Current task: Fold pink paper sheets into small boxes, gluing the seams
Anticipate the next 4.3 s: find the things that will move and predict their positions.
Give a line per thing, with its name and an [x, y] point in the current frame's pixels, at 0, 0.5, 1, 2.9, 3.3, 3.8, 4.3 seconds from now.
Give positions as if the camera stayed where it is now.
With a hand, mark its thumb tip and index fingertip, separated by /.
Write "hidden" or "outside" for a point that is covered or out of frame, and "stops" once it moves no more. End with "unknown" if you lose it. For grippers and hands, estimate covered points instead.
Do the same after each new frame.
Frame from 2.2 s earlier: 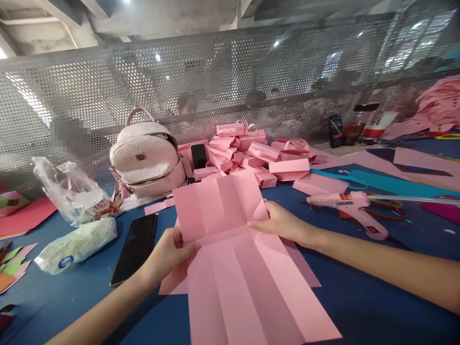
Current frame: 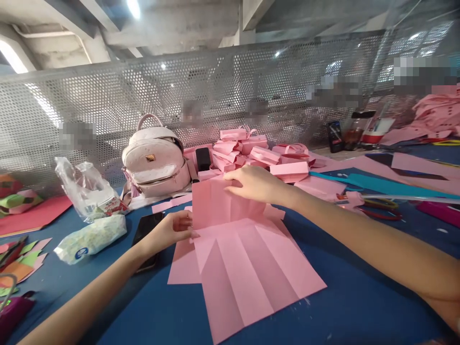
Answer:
creased pink paper sheet: [237, 244] [240, 250] [239, 249] [221, 249] [225, 258] [224, 260] [220, 260]
left hand: [202, 234]/[206, 222] [204, 239]/[201, 233] [204, 228]/[206, 233] unknown
right hand: [228, 188]/[229, 190] [224, 193]/[230, 195] [220, 196]/[227, 200] [237, 195]/[247, 190] [242, 202]/[233, 204] unknown

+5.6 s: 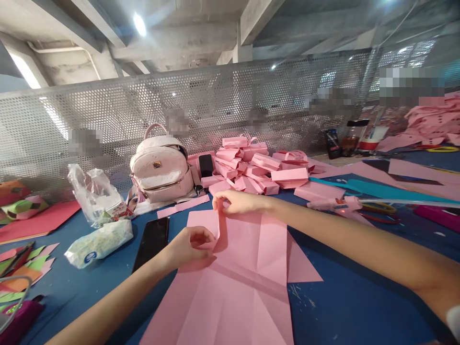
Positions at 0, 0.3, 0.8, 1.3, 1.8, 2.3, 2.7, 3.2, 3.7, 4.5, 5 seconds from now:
creased pink paper sheet: [234, 278] [234, 277] [234, 275] [238, 272] [253, 262] [248, 260] [241, 248] [237, 250] [239, 249] [241, 254] [242, 256]
left hand: [211, 255]/[212, 247] [207, 251]/[212, 246] [214, 236]/[212, 239] [216, 236]/[210, 250] [217, 232]/[227, 231] [214, 231]/[223, 225] [216, 232]/[223, 229] [214, 231]/[221, 225] [218, 237]/[223, 232] [221, 241]/[224, 240] [219, 244]/[223, 238]
right hand: [227, 213]/[218, 212] [220, 205]/[222, 208] [224, 208]/[228, 207] [217, 201]/[207, 195] [221, 221]/[217, 225] [224, 237]/[223, 244] [224, 219]/[229, 228] [234, 244]/[240, 237] [222, 243]/[238, 242] [218, 242]/[232, 242] [218, 241]/[231, 244]

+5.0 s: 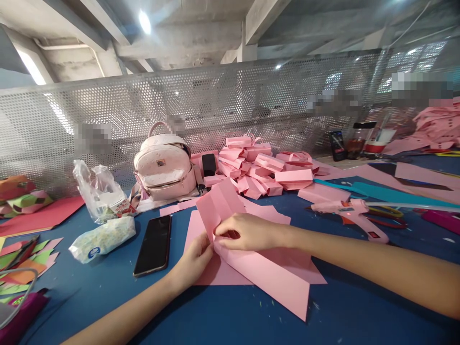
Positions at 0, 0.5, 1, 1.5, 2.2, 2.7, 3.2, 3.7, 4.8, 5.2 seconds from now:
creased pink paper sheet: [246, 256] [246, 254] [252, 251] [260, 253] [259, 257] [257, 253] [247, 233] [228, 224] [252, 269] [253, 273]
left hand: [223, 243]/[226, 238] [223, 246]/[227, 223] [224, 241]/[233, 234] [223, 237]/[223, 255] [222, 239]/[225, 256] [221, 236]/[226, 254] [210, 220]/[214, 234] [200, 214]/[209, 211] [224, 248]/[230, 226] [225, 252]/[225, 220]
right hand: [221, 240]/[235, 243] [217, 240]/[235, 251] [218, 236]/[220, 239] [213, 232]/[218, 236] [225, 232]/[232, 223] [223, 224]/[232, 221] [232, 205]/[235, 205] [220, 221]/[226, 221] [220, 254]/[216, 259] [221, 258]/[212, 263]

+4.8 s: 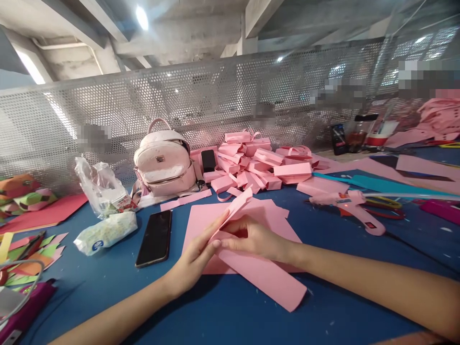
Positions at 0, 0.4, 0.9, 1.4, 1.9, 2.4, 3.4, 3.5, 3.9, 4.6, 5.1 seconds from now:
creased pink paper sheet: [248, 257] [248, 260] [249, 258] [252, 261] [253, 261] [263, 253] [227, 219] [221, 217] [225, 222] [224, 223] [219, 222]
left hand: [221, 238]/[227, 218] [222, 241]/[222, 212] [221, 244]/[226, 219] [218, 245]/[225, 217] [221, 243]/[231, 216] [222, 240]/[237, 226] [203, 219]/[194, 185] [202, 219]/[190, 182] [205, 222]/[207, 190] [202, 213]/[207, 200] [196, 212]/[203, 195]
right hand: [217, 243]/[213, 248] [217, 247]/[210, 252] [218, 246]/[206, 246] [217, 244]/[217, 246] [218, 237]/[214, 246] [220, 227]/[220, 224] [220, 200]/[220, 205] [219, 204]/[217, 210] [223, 210]/[220, 216] [219, 203]/[216, 207] [210, 200]/[208, 207]

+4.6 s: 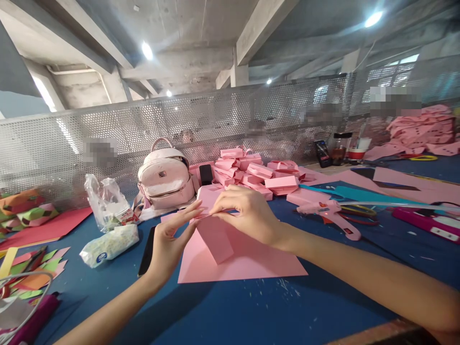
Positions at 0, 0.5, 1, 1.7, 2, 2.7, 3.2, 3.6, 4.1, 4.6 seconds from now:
creased pink paper sheet: [218, 228] [214, 228] [215, 230] [221, 230] [222, 231] [233, 234] [237, 235] [247, 239] [246, 259] [243, 254]
left hand: [200, 220]/[204, 210] [195, 220]/[201, 206] [196, 221]/[206, 216] [200, 219]/[202, 222] [199, 220]/[202, 221] [209, 235]/[210, 242] [211, 240]/[211, 252] [215, 243]/[216, 244] [215, 245]/[212, 247] [209, 244]/[209, 247]
right hand: [213, 212]/[211, 215] [207, 209]/[205, 216] [205, 213]/[205, 218] [206, 213]/[208, 218] [210, 208]/[211, 215] [214, 228]/[218, 233] [215, 226]/[219, 233] [216, 221]/[223, 230] [212, 226]/[209, 230] [236, 234]/[241, 243]

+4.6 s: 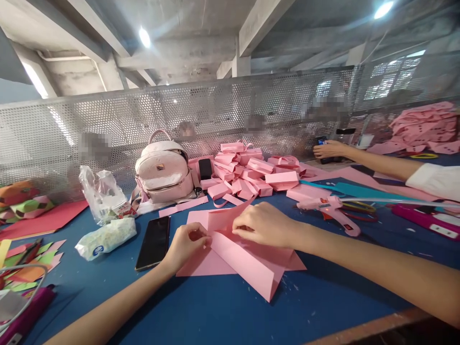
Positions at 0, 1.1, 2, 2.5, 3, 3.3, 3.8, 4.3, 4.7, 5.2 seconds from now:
creased pink paper sheet: [243, 249] [241, 243] [227, 233] [239, 252] [242, 248] [234, 241] [215, 239] [211, 235] [214, 228] [212, 232]
right hand: [236, 229]/[241, 238] [218, 230]/[216, 236] [226, 218]/[221, 220] [224, 233]/[226, 234] [245, 225]/[243, 228] [253, 227]/[253, 230] [256, 245]/[252, 247] [255, 243]/[250, 246] [259, 241]/[256, 248] [259, 241]/[252, 247]

